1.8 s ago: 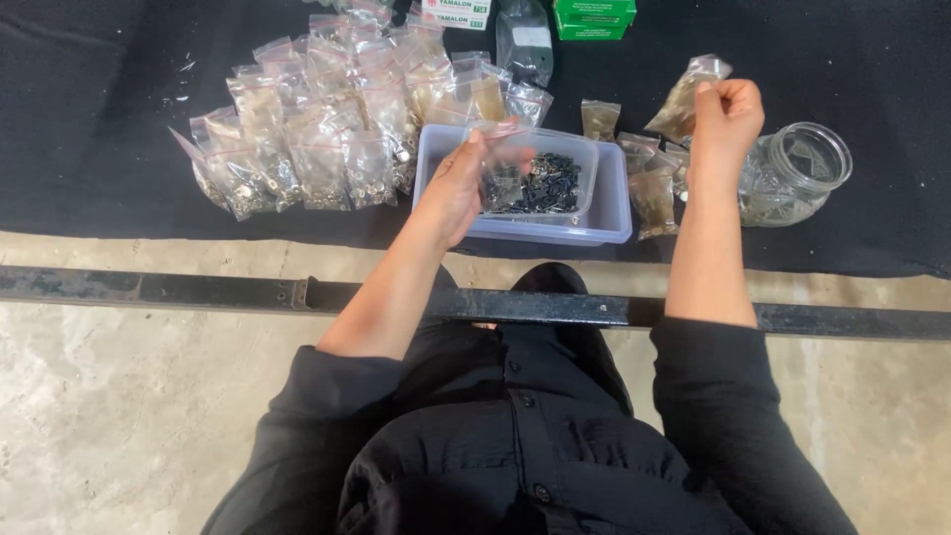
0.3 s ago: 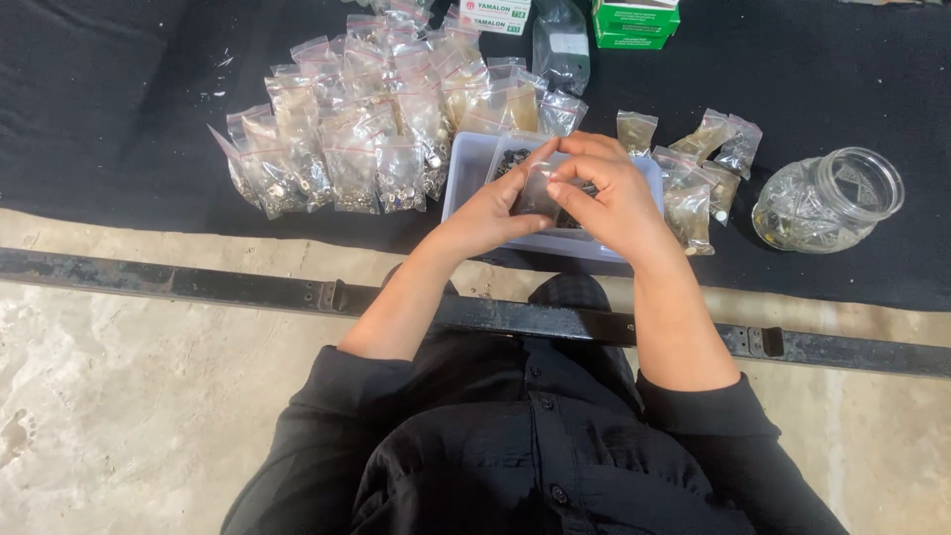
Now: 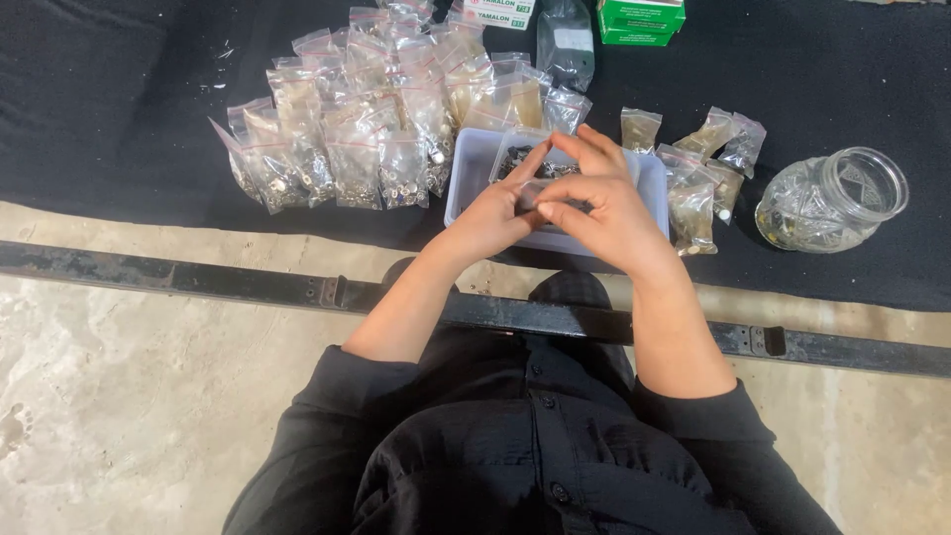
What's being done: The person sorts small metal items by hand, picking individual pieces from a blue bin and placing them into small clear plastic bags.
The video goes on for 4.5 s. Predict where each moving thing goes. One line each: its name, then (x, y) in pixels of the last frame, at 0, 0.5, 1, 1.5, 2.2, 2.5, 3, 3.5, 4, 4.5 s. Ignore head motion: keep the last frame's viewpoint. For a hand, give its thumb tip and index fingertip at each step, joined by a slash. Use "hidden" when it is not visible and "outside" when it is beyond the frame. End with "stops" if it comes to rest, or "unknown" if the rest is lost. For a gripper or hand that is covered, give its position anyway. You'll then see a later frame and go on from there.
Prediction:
small clear zip bag with metal pieces: (532, 198) (554, 207) (549, 212) (536, 210) (540, 207) (542, 205) (541, 192) (528, 173) (536, 188) (535, 188)
left hand: (551, 220)/(552, 148) (554, 231)/(568, 169) (549, 231)/(557, 162) (550, 228)/(555, 167) (549, 238)/(578, 206) (551, 230)/(563, 216) (540, 204)/(557, 194) (533, 177)/(544, 171) (537, 197)/(550, 175) (539, 198)/(547, 172)
right hand: (543, 206)/(539, 200) (559, 223)/(569, 219) (562, 229)/(563, 218) (549, 224)/(544, 205) (561, 214)/(543, 222) (560, 210)/(543, 215) (611, 177)/(598, 168) (584, 185)/(579, 183) (602, 187)/(590, 192) (580, 186)/(585, 180)

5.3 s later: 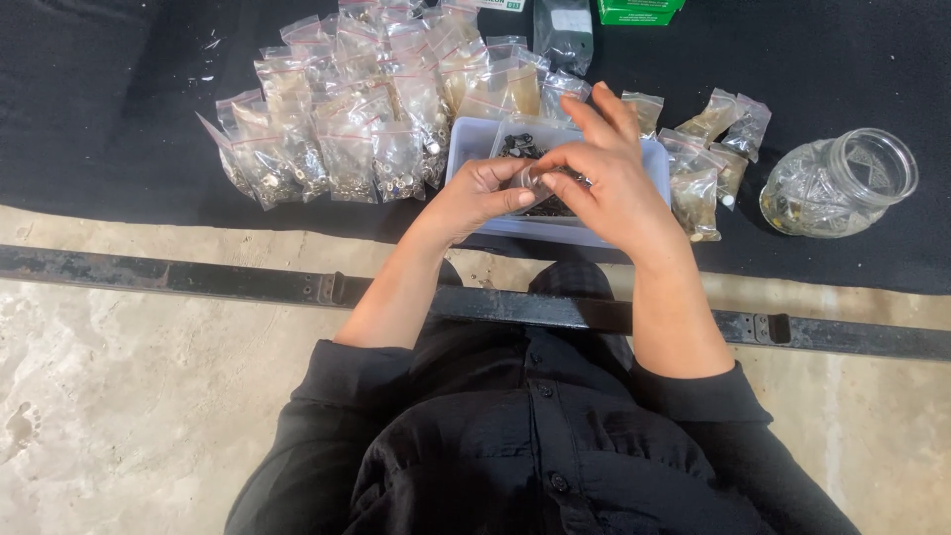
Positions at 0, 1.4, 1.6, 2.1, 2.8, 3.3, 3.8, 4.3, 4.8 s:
small dark metal clip: hidden hidden (578, 145) (546, 154) (540, 164) hidden hidden hidden hidden
left hand: (535, 195)/(550, 181) (507, 165)/(532, 144) (511, 171)/(531, 144) (531, 189)/(535, 154) (527, 188)/(541, 154) (527, 183)/(540, 156) (539, 202)/(536, 140) (541, 211)/(543, 143) (545, 210)/(542, 167)
right hand: (546, 176)/(544, 175) (588, 155)/(589, 152) (579, 144)/(578, 137) (551, 154)/(554, 151) (547, 162)/(542, 165) (549, 180)/(552, 182) (551, 170)/(550, 170) (564, 188)/(548, 165) (563, 168)/(561, 174)

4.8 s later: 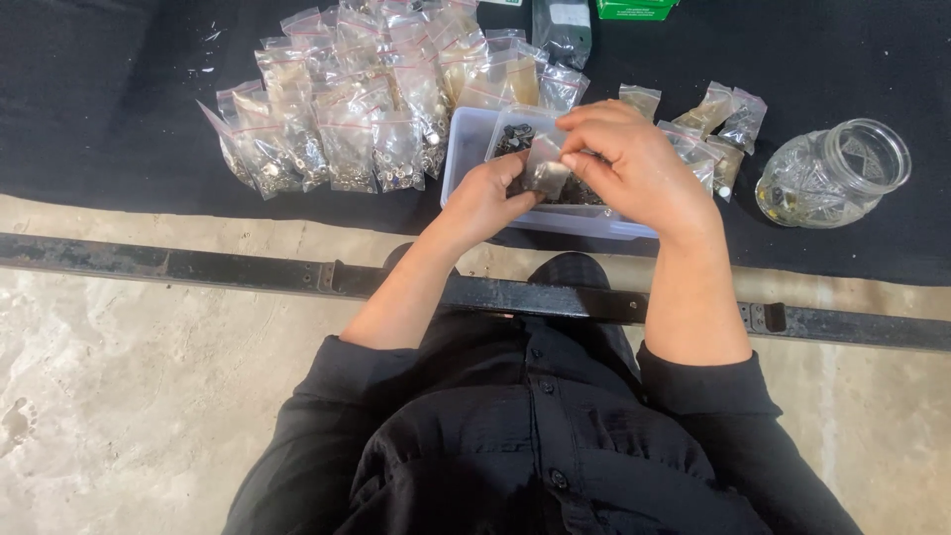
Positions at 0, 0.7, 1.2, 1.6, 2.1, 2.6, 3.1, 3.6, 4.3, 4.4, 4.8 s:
small clear zip bag with metal pieces: (545, 169) (505, 132) (485, 106) (479, 112) (476, 112) (481, 113) (503, 123) (511, 125) stops
small dark metal clip: hidden hidden hidden hidden hidden hidden (557, 99) (543, 111) (535, 121) (535, 122) (531, 128)
left hand: (544, 200)/(541, 158) (524, 156)/(522, 119) (496, 128)/(486, 88) (490, 129)/(485, 95) (484, 129)/(482, 102) (487, 133)/(482, 102) (501, 144)/(495, 104) (505, 150)/(502, 109) stops
right hand: (562, 156)/(560, 162) (590, 142)/(579, 132) (558, 132)/(542, 134) (545, 131)/(529, 127) (523, 143)/(510, 135) (515, 151)/(521, 153) (566, 105)/(566, 96) (544, 113)/(549, 104) (533, 124)/(550, 123) (532, 129)/(541, 125) (540, 132)/(537, 124)

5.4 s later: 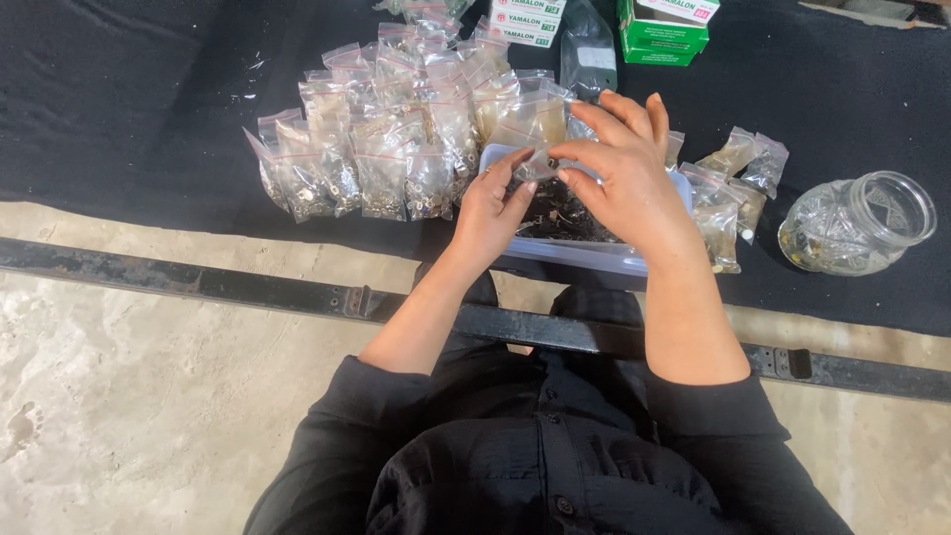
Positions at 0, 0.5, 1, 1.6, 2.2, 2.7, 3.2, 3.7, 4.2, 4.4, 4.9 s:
small clear zip bag with metal pieces: (538, 165) (535, 164) (532, 165) (533, 160) (538, 172) (610, 141) (725, 118) (695, 137) stops
brownish zip bag of metal pieces: (731, 153) (731, 153) (731, 153) (731, 153) (731, 153) (731, 153) (731, 153) (731, 153) (731, 153) (731, 153) (740, 136)
left hand: (529, 183)/(532, 147) (529, 180)/(528, 146) (529, 180)/(530, 148) (530, 183)/(533, 146) (543, 197)/(533, 153) (542, 201)/(540, 154) (538, 199)/(543, 164) stops
right hand: (562, 173)/(552, 157) (554, 174)/(554, 152) (545, 181)/(554, 165) (564, 173)/(556, 132) (557, 173)/(556, 168) (636, 128)/(639, 132) (745, 107)/(744, 103) (710, 123)/(710, 110) (782, 141)/(772, 122) (734, 154)/(751, 143) (749, 134)/(764, 130)

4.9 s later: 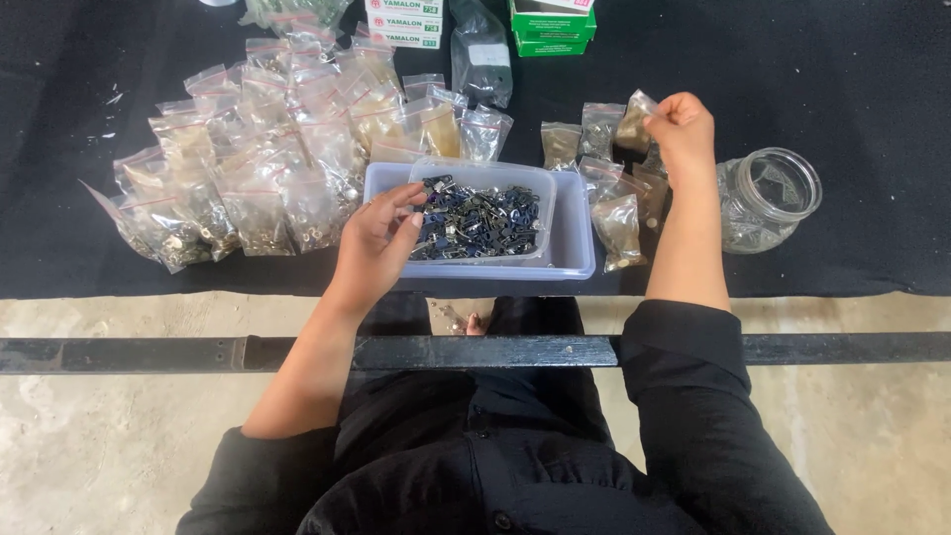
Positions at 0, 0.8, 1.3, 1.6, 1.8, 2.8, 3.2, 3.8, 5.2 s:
brownish zip bag of metal pieces: (636, 123) (654, 109) (617, 146) stops
clear zip bag of silver pieces: (660, 149) (660, 149) (658, 142) (646, 139) (653, 116) (645, 143) stops
tan zip bag of metal pieces: (617, 232) (617, 232) (617, 232) (617, 232) (617, 232) (617, 232) (617, 221) (647, 212) (643, 231)
small clear zip bag with red seal: hidden hidden hidden hidden hidden hidden hidden (607, 201) (488, 182)
left hand: (417, 217)/(421, 187) (417, 215)/(422, 181) (417, 215)/(421, 185) (415, 218)/(420, 185) (416, 216)/(421, 184) (419, 217)/(427, 188) (421, 219)/(428, 190) (420, 219)/(429, 190) (459, 196)/(479, 175)
right hand: (647, 120)/(658, 115) (672, 105)/(689, 94) (670, 145)/(679, 127) (653, 139)/(670, 108) (667, 115)/(686, 87) (651, 218)/(647, 187) (613, 250)/(641, 199) (643, 230)/(674, 194) (485, 230)/(483, 202)

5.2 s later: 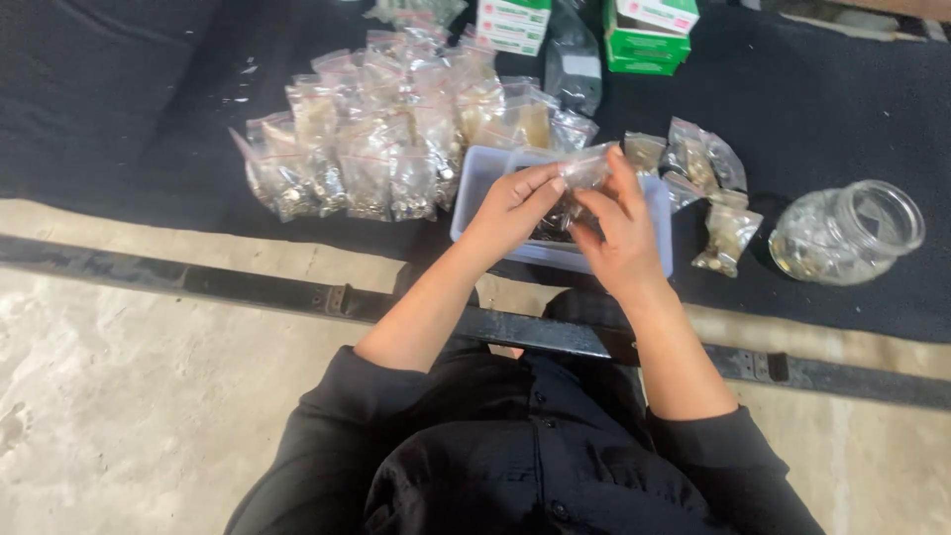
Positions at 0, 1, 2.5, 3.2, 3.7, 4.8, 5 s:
small clear zip bag with red seal: (581, 174) (556, 197) (558, 227) (553, 228) (534, 199) (534, 177) (534, 181)
left hand: (562, 178)/(581, 162) (553, 178)/(569, 174) (554, 248)/(567, 234) (559, 242)/(573, 236) (536, 198)/(521, 198) (541, 186)/(543, 150) (541, 191)/(543, 151)
right hand: (573, 217)/(578, 189) (576, 169)/(572, 174) (564, 236)/(557, 239) (564, 246)/(570, 255) (607, 198)/(601, 199) (584, 200)/(587, 217) (583, 193)/(583, 202)

